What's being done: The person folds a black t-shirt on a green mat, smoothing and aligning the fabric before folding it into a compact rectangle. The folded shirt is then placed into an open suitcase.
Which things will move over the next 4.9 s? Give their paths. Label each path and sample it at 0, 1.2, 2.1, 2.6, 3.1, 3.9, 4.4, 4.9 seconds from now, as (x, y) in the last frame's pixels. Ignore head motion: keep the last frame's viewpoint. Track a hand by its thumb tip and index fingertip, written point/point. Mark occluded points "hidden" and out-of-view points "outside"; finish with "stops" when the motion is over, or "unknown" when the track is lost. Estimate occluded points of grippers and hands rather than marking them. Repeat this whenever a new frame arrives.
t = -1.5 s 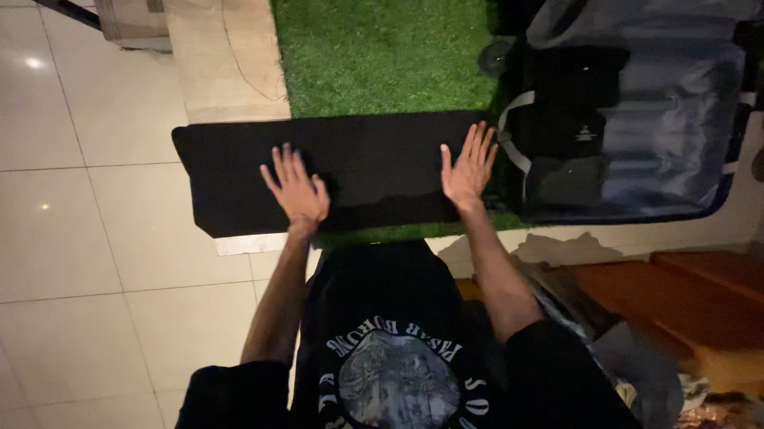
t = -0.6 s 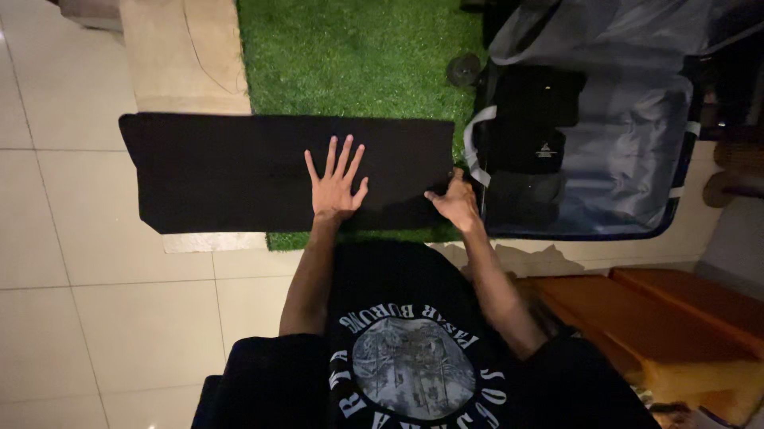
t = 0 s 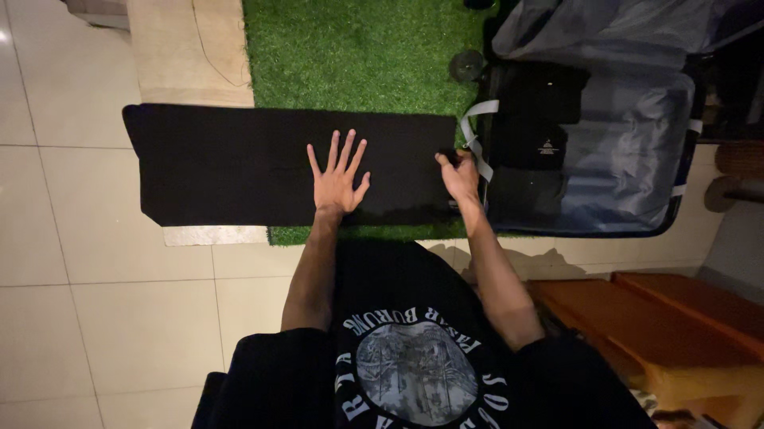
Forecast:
black t-shirt: (296, 167) (285, 174) (279, 182) (237, 186) (256, 179) (263, 178) (257, 178) (253, 178)
left hand: (368, 174)/(364, 139) (368, 169)/(367, 136) (343, 172)/(337, 140) (294, 139)/(319, 142) (310, 155)/(296, 136) (316, 187)/(313, 151) (309, 186)/(306, 150) (307, 188)/(304, 150)
right hand: (438, 157)/(448, 156) (420, 170)/(433, 160) (407, 176)/(418, 161) (300, 193)/(314, 157) (320, 215)/(340, 184) (320, 182)/(334, 150) (317, 184)/(329, 150) (312, 183)/(325, 150)

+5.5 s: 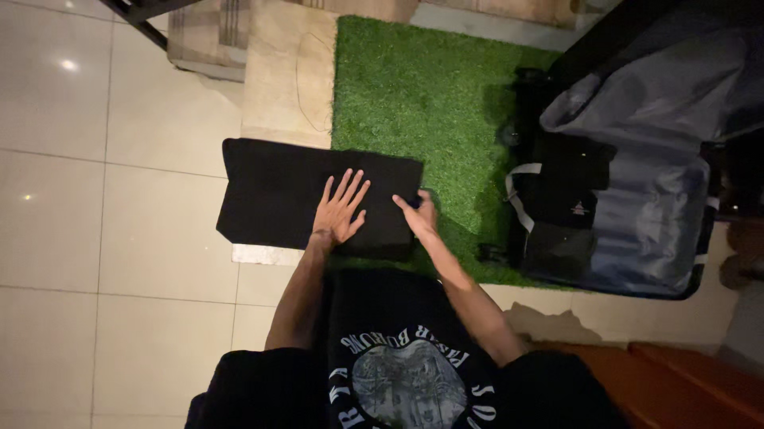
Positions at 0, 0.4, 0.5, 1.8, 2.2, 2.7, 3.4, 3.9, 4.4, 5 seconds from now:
black t-shirt: (322, 199) (313, 190) (323, 191) (318, 186) (329, 190) (349, 192) (342, 187) (371, 190) (380, 191) (383, 193)
left hand: (363, 212)/(367, 180) (365, 210)/(367, 179) (371, 213)/(374, 182) (273, 226)/(252, 198) (262, 231)/(248, 220) (279, 207)/(277, 211) (333, 223)/(319, 219) (395, 240)/(399, 226) (388, 208)/(383, 183) (376, 182)/(369, 141)
right hand: (395, 199)/(417, 192) (396, 192)/(406, 179) (406, 192)/(418, 179) (348, 201)/(345, 164) (300, 154)/(300, 119) (306, 146)/(308, 126) (351, 144)/(349, 129) (430, 161)/(420, 152) (404, 175)/(423, 147) (376, 221)/(404, 180)

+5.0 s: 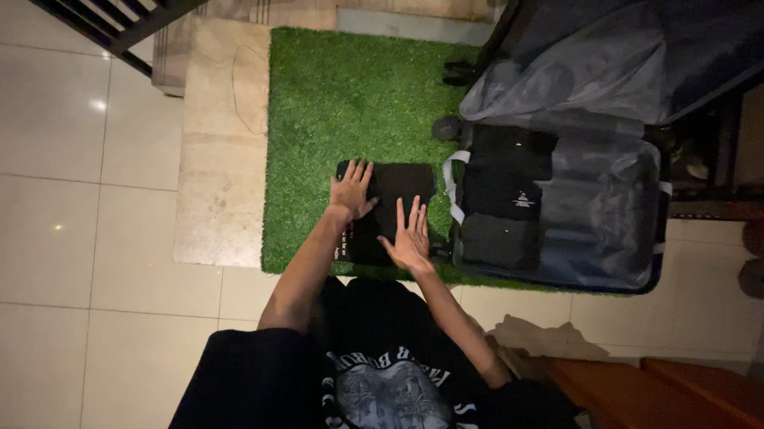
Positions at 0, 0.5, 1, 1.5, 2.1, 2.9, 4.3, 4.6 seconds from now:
black t-shirt: (384, 212) (383, 211) (350, 211) (353, 222) (351, 224) (346, 170) (361, 191) (359, 186)
left hand: (377, 202)/(369, 163) (362, 201)/(352, 192) (321, 215)/(309, 222) (325, 228)/(320, 214) (324, 216)/(329, 212) (312, 176)/(312, 167) (361, 184)/(358, 156) (356, 184)/(357, 158)
right hand: (379, 239)/(403, 197) (419, 240)/(426, 227) (388, 230)/(413, 227) (377, 231)/(385, 229) (380, 221)/(385, 216) (383, 182)/(384, 173) (368, 186)/(380, 162) (362, 193)/(371, 165)

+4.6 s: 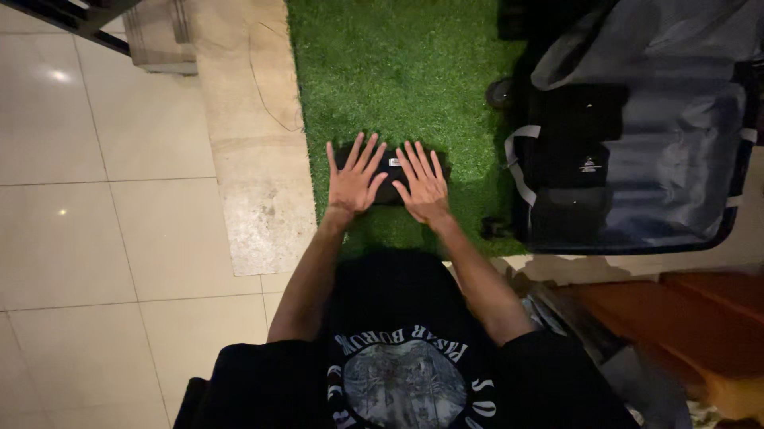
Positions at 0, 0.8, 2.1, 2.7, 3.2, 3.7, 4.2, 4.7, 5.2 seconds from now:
black t-shirt: (388, 175) (391, 178) (389, 195) (393, 200) (390, 195) (385, 187) (384, 190) (401, 211) (399, 207)
left hand: (385, 174)/(382, 143) (380, 173)/(385, 138) (377, 176)/(366, 149) (380, 199)/(380, 168) (345, 195)/(328, 167) (356, 194)/(333, 173) (353, 192)/(336, 175) (370, 211)/(332, 193) (370, 215)/(337, 198)
right hand: (393, 183)/(399, 149) (406, 177)/(408, 145) (407, 176)/(414, 150) (411, 208)/(407, 179) (426, 197)/(457, 181) (421, 190)/(446, 185) (419, 196)/(444, 189) (435, 215)/(456, 202) (434, 219)/(452, 201)

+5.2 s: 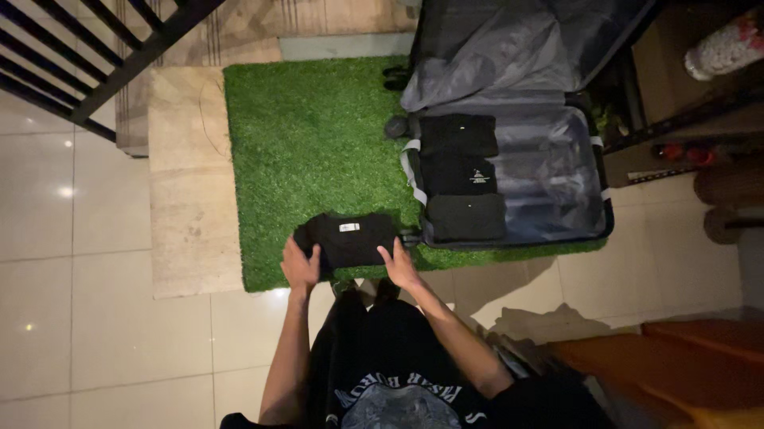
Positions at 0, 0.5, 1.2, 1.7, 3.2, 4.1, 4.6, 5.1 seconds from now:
black t-shirt: (346, 240) (338, 229) (360, 172) (334, 130) (319, 133) (314, 136) (317, 141) (316, 144)
left hand: (319, 247)/(290, 234) (306, 225)/(281, 214) (316, 171)/(305, 156) (288, 140)/(275, 120) (310, 139)/(295, 112) (302, 165)/(289, 119) (303, 166)/(292, 126) (291, 181)/(286, 148)
right hand: (378, 248)/(398, 235) (371, 237)/(390, 224) (399, 178)/(409, 167) (373, 132)/(387, 129) (335, 137)/(350, 113) (297, 144)/(292, 116) (322, 153)/(343, 122) (349, 171)/(348, 125)

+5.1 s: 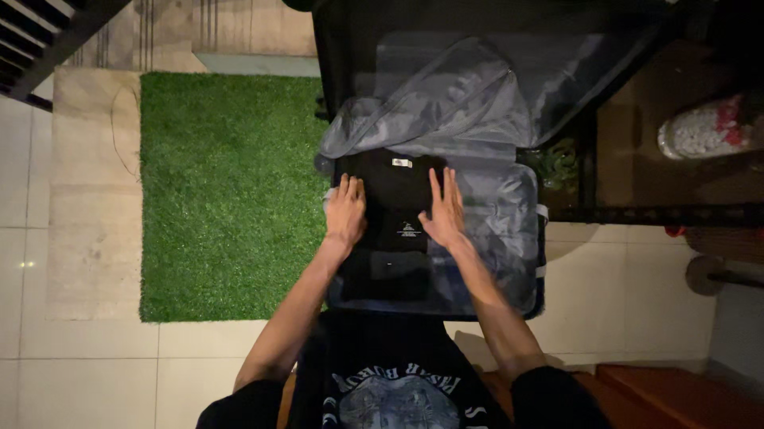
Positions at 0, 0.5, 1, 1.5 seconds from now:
black t-shirt: (392, 180) (390, 191) (394, 196) (397, 199)
left hand: (357, 214)/(358, 179) (353, 217)/(366, 184) (398, 213)/(379, 173) (400, 215)/(384, 176)
right hand: (422, 213)/(434, 168) (433, 213)/(415, 181) (401, 207)/(427, 174) (406, 209)/(427, 182)

